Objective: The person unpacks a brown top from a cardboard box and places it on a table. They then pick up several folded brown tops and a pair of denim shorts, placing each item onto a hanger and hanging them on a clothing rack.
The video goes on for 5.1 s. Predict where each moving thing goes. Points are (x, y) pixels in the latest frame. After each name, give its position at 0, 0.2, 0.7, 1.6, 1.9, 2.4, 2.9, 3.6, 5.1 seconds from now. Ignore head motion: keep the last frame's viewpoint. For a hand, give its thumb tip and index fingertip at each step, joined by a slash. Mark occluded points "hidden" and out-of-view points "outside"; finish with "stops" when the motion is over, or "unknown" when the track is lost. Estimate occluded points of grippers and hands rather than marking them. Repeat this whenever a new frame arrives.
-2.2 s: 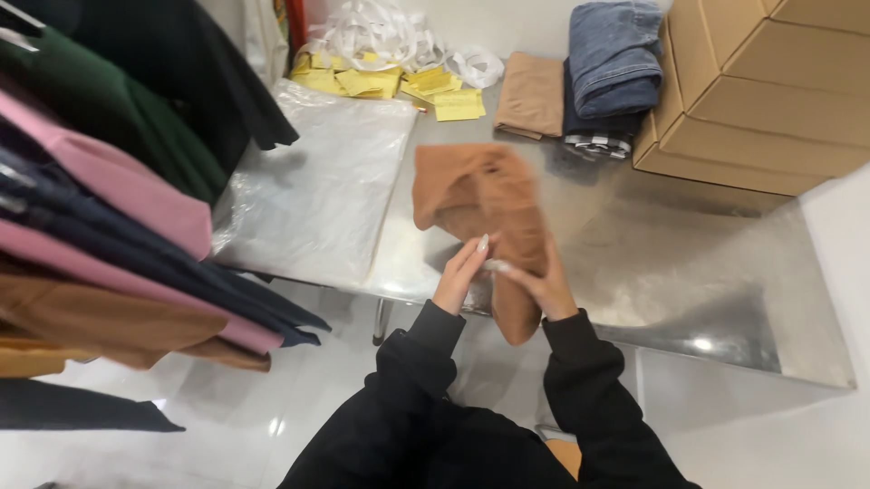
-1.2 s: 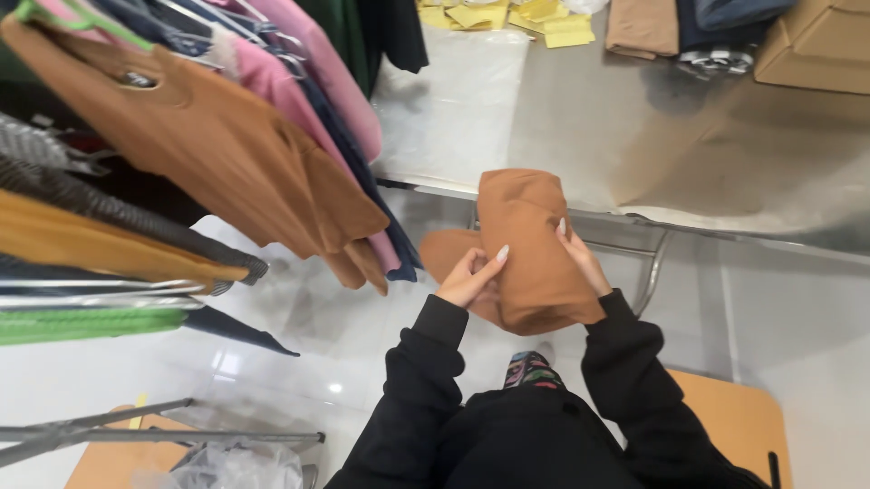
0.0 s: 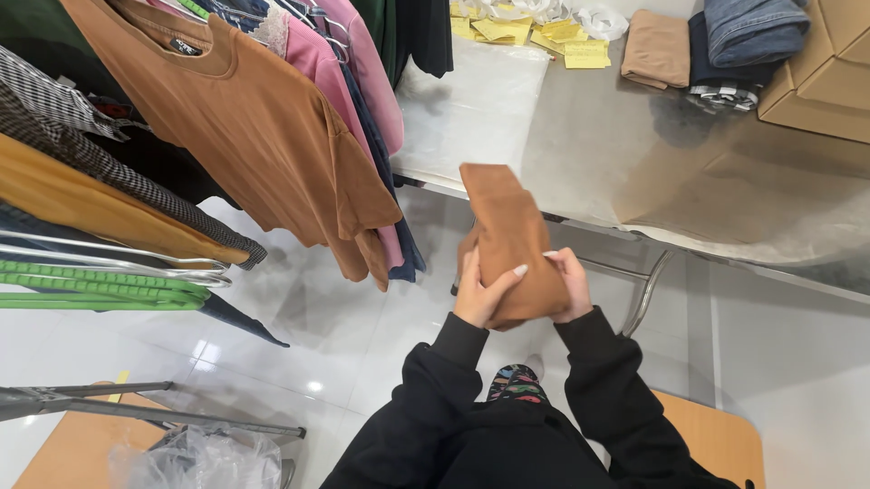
rust-brown T-shirt: (511, 247) (513, 229) (529, 249) (497, 271) (492, 283) (419, 305) (347, 347) (320, 381) (452, 325)
white wire hanger: hidden hidden hidden hidden hidden hidden hidden (67, 241) (350, 162)
left hand: (527, 270)/(502, 241) (530, 264)/(525, 254) (536, 268)/(492, 235) (517, 283)/(509, 260) (468, 283)/(468, 276) (330, 294)/(328, 288) (217, 328)/(236, 325) (227, 324)/(250, 324) (400, 218)/(419, 226)
right hand: (549, 253)/(530, 247) (548, 234)/(519, 227) (582, 231)/(532, 222) (505, 291)/(509, 254) (535, 244)/(529, 254) (466, 215)/(462, 218) (320, 221)/(301, 226) (228, 304)/(218, 314) (518, 229)/(514, 254)

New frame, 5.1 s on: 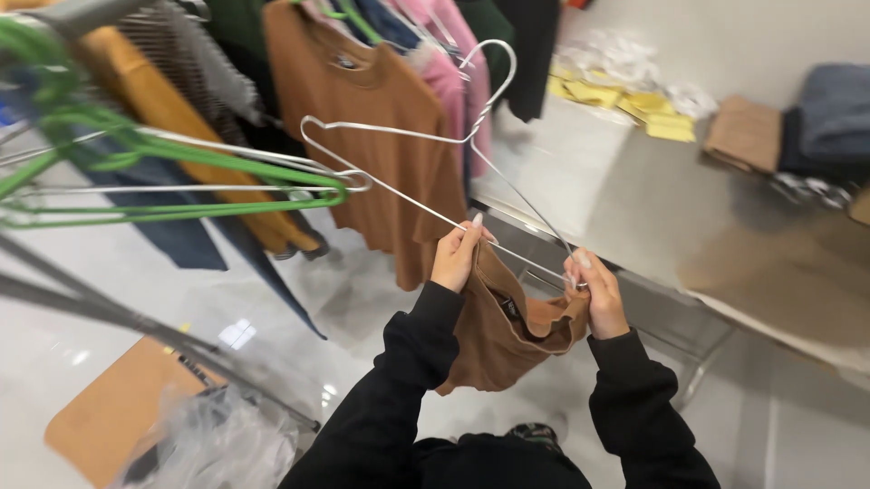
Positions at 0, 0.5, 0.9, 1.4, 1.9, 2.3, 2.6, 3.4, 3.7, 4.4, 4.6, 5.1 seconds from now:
rust-brown T-shirt: (506, 333) (538, 375) (529, 367) (510, 345) (529, 361) (559, 346) (579, 337) (550, 341) (507, 331) (424, 248) (394, 198) (368, 164)
white wire hanger: (449, 170) (605, 221) (649, 259) (657, 281) (602, 336) (650, 312) (640, 304) (555, 277) (520, 262) (392, 127) (358, 64) (314, 48)
left hand: (479, 225)/(494, 237) (562, 281)/(552, 291) (574, 304)/(558, 309) (537, 281)/(524, 294) (528, 278)/(525, 282) (526, 287)/(521, 281) (528, 287)/(528, 281) (495, 269)/(491, 268) (454, 255)/(448, 256) (368, 188)/(349, 174) (353, 176)/(340, 167) (352, 178)/(351, 174)
right hand: (585, 257)/(576, 280) (646, 301)/(602, 295) (696, 267)/(663, 270) (666, 287)/(651, 320) (605, 312)/(604, 333) (687, 284)/(673, 291) (665, 273)/(646, 287) (624, 304)/(618, 286) (638, 308)/(638, 296) (475, 191)/(479, 205) (442, 138)/(447, 152) (406, 117)/(412, 115)

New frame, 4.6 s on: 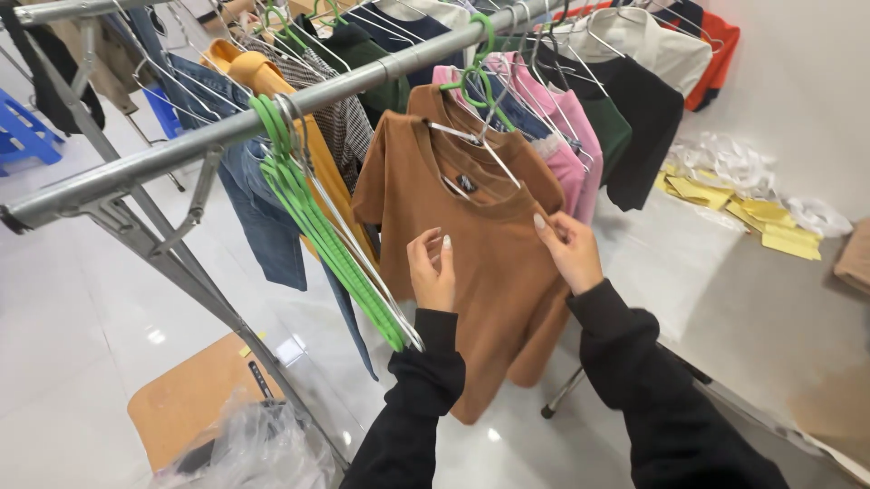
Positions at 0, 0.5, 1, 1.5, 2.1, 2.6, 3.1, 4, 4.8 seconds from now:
rust-brown T-shirt: (476, 265) (458, 229) (465, 287) stops
white wire hanger: (476, 149) (441, 132) (424, 152) stops
tan top with pink label: (856, 255) (856, 255) (856, 255) (856, 255) (856, 255) (856, 255) outside outside outside
left hand: (447, 241)/(437, 231) (446, 242)/(444, 238) (575, 273)/(582, 276) (777, 316)/(783, 322) (830, 295)/(819, 306) (792, 260)/(800, 274) (782, 261)/(791, 275) (820, 348)/(827, 366) (795, 426)/(815, 408)
right hand: (536, 221)/(538, 234) (505, 196)/(511, 195) (634, 268)/(632, 265) outside outside (867, 323)/(850, 322) outside/(859, 314) outside outside

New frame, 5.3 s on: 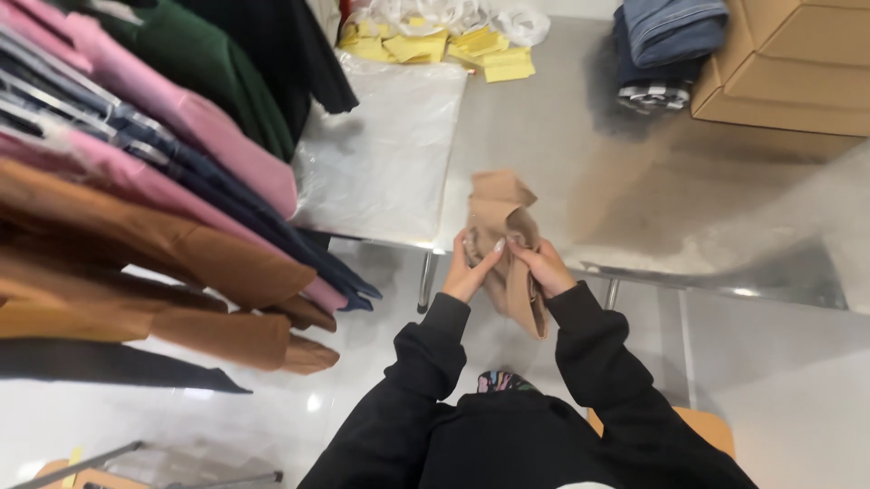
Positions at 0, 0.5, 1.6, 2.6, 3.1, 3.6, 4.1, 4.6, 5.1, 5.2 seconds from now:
tan top with pink label: (503, 244) (469, 299) (410, 398) (328, 376) (296, 416) (189, 474) outside (178, 465) (303, 412) (324, 410)
grey wire hanger: hidden hidden hidden hidden hidden outside outside outside (293, 196) (352, 222)
left hand: (507, 241)/(475, 223) (397, 273)/(401, 267) (414, 365)/(414, 314) (339, 327)/(356, 340) (171, 407)/(191, 416) (35, 476)/(80, 440) outside/(4, 449) (72, 417)/(107, 385) (223, 329)/(235, 321) (263, 329)/(269, 320)
right hand: (507, 239)/(511, 234) (539, 255)/(556, 253) (435, 339)/(428, 342) (360, 339)/(369, 340) (320, 300)/(324, 307) (64, 429)/(50, 430) outside outside (373, 289)/(384, 294) (398, 297)/(412, 303)

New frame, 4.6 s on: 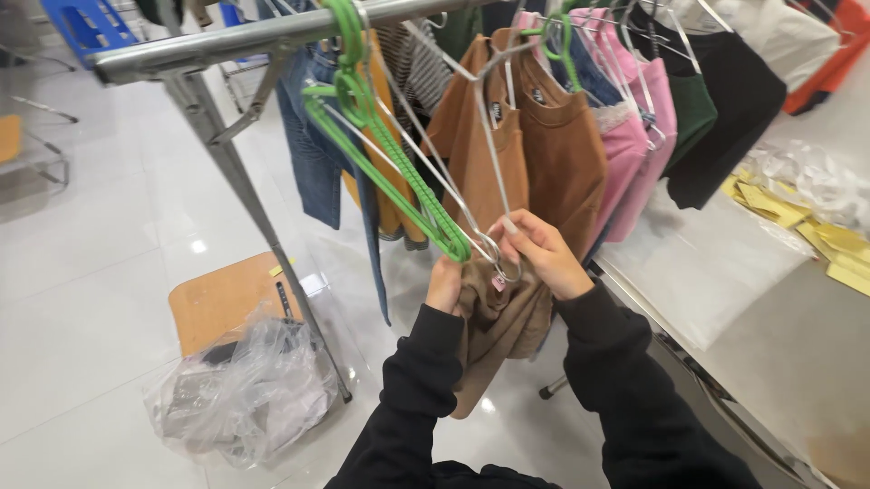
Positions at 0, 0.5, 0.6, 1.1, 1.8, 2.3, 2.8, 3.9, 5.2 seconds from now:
tan top with pink label: (500, 319) (593, 367) (616, 381) (596, 416) (595, 419) (628, 423) (660, 425) (661, 437) (549, 286)
grey wire hanger: (476, 149) (674, 226) (700, 277) (799, 413) (673, 408) (742, 439) (778, 452) (718, 398) (555, 171)
left hand: (477, 239)/(487, 239) (558, 267)/(558, 269) (591, 290)/(589, 288) (673, 373)/(652, 391) (647, 351)/(633, 371) (612, 309)/(599, 333) (602, 290)/(601, 319) (627, 366)/(605, 357) (520, 217)/(510, 191)
right hand: (504, 229)/(486, 231) (714, 336)/(716, 347) (726, 359)/(732, 375) (840, 450)/(788, 456) (702, 403)/(689, 434) (772, 426)/(776, 432) (819, 449)/(823, 452) (742, 429)/(752, 410) (613, 250)/(605, 256)

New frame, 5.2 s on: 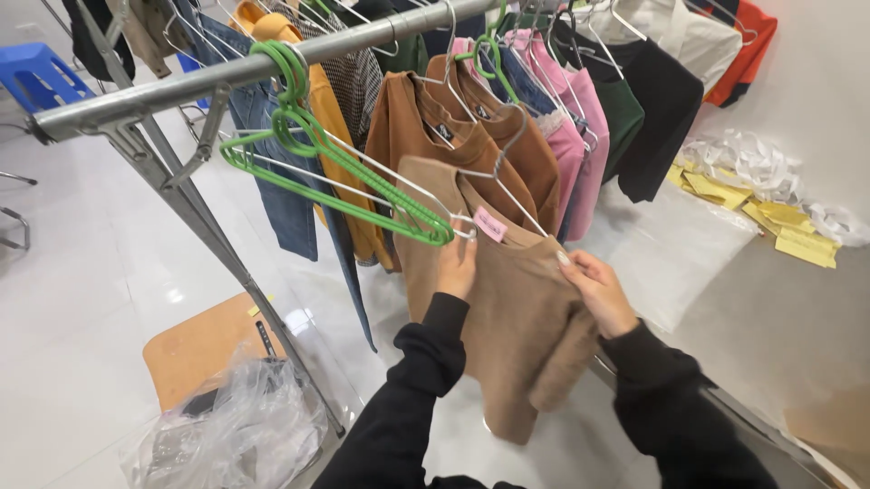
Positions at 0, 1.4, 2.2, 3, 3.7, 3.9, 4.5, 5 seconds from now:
tan top with pink label: (506, 299) (441, 182) (458, 181) (458, 181) hidden hidden hidden hidden
grey wire hanger: (498, 190) (457, 99) (464, 103) hidden hidden hidden hidden hidden
left hand: (473, 235)/(462, 212) (513, 162)/(486, 142) (550, 184)/(502, 165) (860, 312)/(851, 311) outside outside (860, 262)/(863, 271) outside
right hand: (562, 258)/(556, 264) (520, 155)/(520, 140) (610, 198)/(609, 182) outside outside outside outside outside

